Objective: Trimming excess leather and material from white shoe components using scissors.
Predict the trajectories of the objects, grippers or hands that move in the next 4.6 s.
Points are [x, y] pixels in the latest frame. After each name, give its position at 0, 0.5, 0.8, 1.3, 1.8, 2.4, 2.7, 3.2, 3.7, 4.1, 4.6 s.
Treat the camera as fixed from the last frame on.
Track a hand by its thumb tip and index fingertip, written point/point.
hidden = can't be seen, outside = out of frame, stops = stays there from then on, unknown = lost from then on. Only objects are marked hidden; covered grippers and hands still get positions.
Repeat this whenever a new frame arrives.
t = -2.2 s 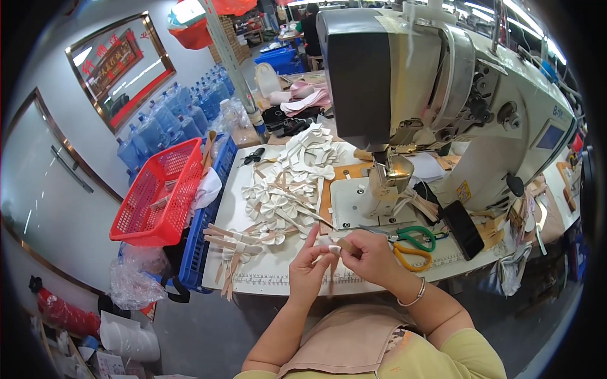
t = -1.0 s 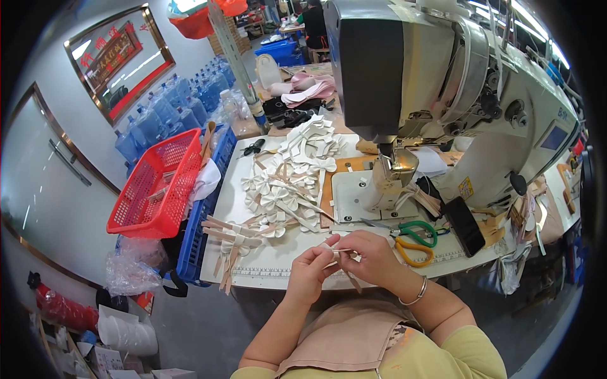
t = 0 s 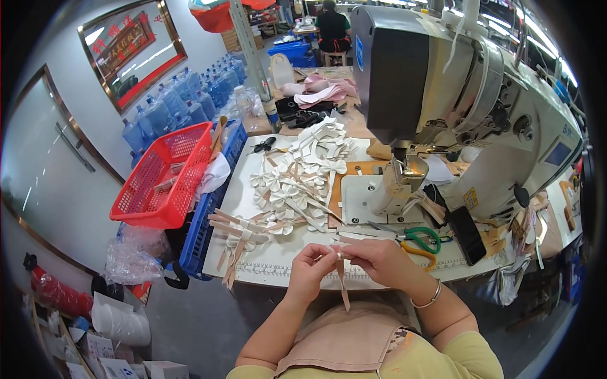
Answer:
white leather flower with strap: [338, 253] [342, 251] [334, 263] [233, 248] [244, 238] stops
beige and white leather strip: [342, 254] [346, 251] [332, 254] [236, 242] [241, 233] stops
white leather flower with strap: hidden hidden hidden hidden hidden [282, 216] [321, 239] [338, 250] [340, 258] [339, 260] [337, 254]
beige and white leather strip: hidden hidden hidden hidden [356, 233] [363, 226] [344, 227] [349, 237] [343, 250] [335, 260] [341, 256]
left hand: [332, 255]/[329, 252] [337, 255]/[335, 251] [319, 254]/[319, 249] [246, 254]/[235, 235] [288, 230]/[278, 218] [285, 222]/[268, 200] [324, 250]/[310, 227] [335, 258]/[333, 249] [339, 262]/[338, 257] [332, 256]/[333, 257] [320, 254]/[321, 258]
right hand: [351, 261]/[346, 253] [350, 256]/[347, 241] [344, 265]/[348, 257] [357, 240]/[359, 233] [365, 241]/[368, 237] [363, 235]/[362, 231] [334, 245]/[331, 239] [348, 253]/[348, 251] [348, 260]/[348, 256] [341, 263]/[339, 254] [355, 260]/[354, 255]

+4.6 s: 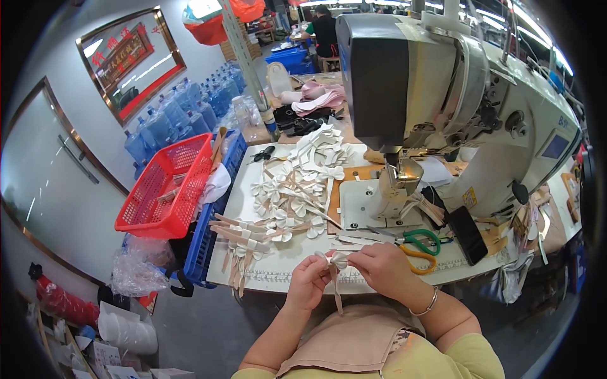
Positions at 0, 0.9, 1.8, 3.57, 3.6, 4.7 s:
white leather flower with strap: [337, 260] [340, 263] [236, 239] [248, 233] stops
beige and white leather strip: [340, 262] [341, 261] [235, 232] stops
white leather flower with strap: hidden hidden hidden [337, 249] [338, 250] [342, 263]
beige and white leather strip: hidden hidden hidden [350, 247] [350, 247] [346, 259]
left hand: [321, 260]/[323, 263] [335, 266]/[337, 257] [246, 245]/[223, 234] [340, 258]/[336, 250] [340, 258]/[337, 250] [335, 264]/[341, 257]
right hand: [355, 265]/[354, 260] [344, 269]/[344, 258] [368, 245]/[370, 239] [348, 258]/[351, 253] [349, 257]/[352, 253] [349, 264]/[348, 257]

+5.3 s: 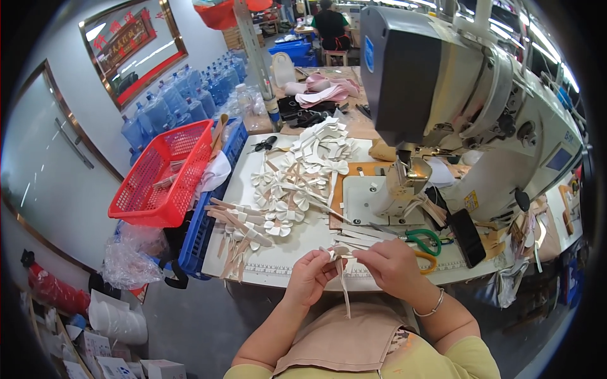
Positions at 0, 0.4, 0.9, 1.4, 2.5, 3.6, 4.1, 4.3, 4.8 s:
white leather flower with strap: [339, 253] [341, 259] [343, 258] [308, 263] [214, 242] [238, 237] stops
beige and white leather strip: [345, 257] [345, 259] [343, 259] [297, 248] [210, 229] [239, 224] stops
white leather flower with strap: hidden hidden hidden hidden hidden [292, 183] [338, 243] [349, 238] [349, 246]
beige and white leather strip: hidden hidden hidden hidden [375, 234] [414, 239] [356, 237] [366, 225] [365, 244]
left hand: [324, 254]/[327, 258] [332, 257]/[331, 258] [338, 262]/[343, 254] [305, 266]/[276, 240] [192, 229]/[188, 223] [303, 201]/[296, 191] [323, 249]/[316, 245] [344, 269]/[343, 262] [345, 258]/[345, 242]
right hand: [366, 263]/[358, 254] [351, 267]/[347, 257] [348, 267]/[347, 255] [318, 262]/[322, 257] [392, 226]/[392, 223] [415, 224]/[410, 222] [347, 247]/[347, 239] [355, 235]/[356, 233] [357, 254]/[358, 251]

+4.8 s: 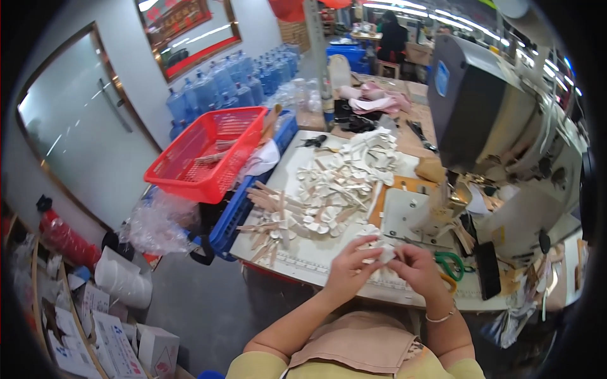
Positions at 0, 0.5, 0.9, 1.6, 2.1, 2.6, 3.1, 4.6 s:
white leather flower with strap: [383, 254] [377, 263] [376, 271] [370, 260] [374, 261] [363, 269] [273, 226] [293, 228]
beige and white leather strip: [398, 255] [383, 268] [373, 279] [372, 265] [370, 263] [352, 267] [273, 214] [284, 221]
left hand: [377, 265]/[380, 249] [361, 267]/[359, 263] [363, 267]/[364, 271] [358, 259]/[356, 264] [355, 263]/[353, 262] [330, 258]/[330, 256] [285, 234]/[271, 218] [370, 262]/[367, 242]
right hand: [389, 263]/[390, 261] [371, 272]/[374, 264] [372, 280]/[371, 273] [374, 271]/[377, 266] [370, 273]/[367, 258] [361, 278]/[367, 273] [402, 259]/[402, 252] [382, 262]/[384, 253]

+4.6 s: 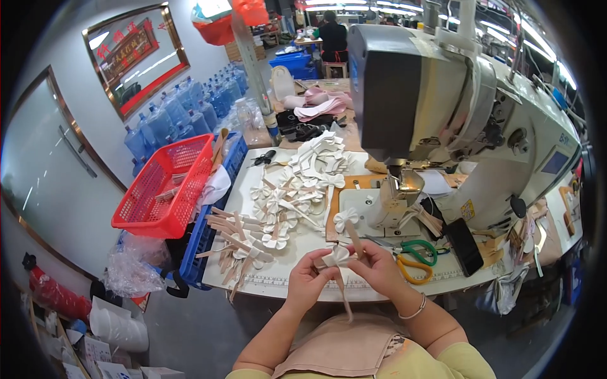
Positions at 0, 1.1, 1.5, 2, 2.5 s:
white leather flower with strap: [337, 258] [341, 270] [339, 278] [320, 274] [322, 274]
beige and white leather strip: [356, 240] [353, 266] [342, 280] [338, 260] [336, 275]
left hand: [334, 268]/[326, 249] [343, 276]/[341, 269] [339, 276]/[342, 274] [314, 277]/[313, 278] [316, 276]/[312, 278]
right hand: [345, 265]/[346, 256] [351, 273]/[356, 269] [349, 280]/[350, 273] [345, 276]/[344, 262] [354, 277]/[354, 276]

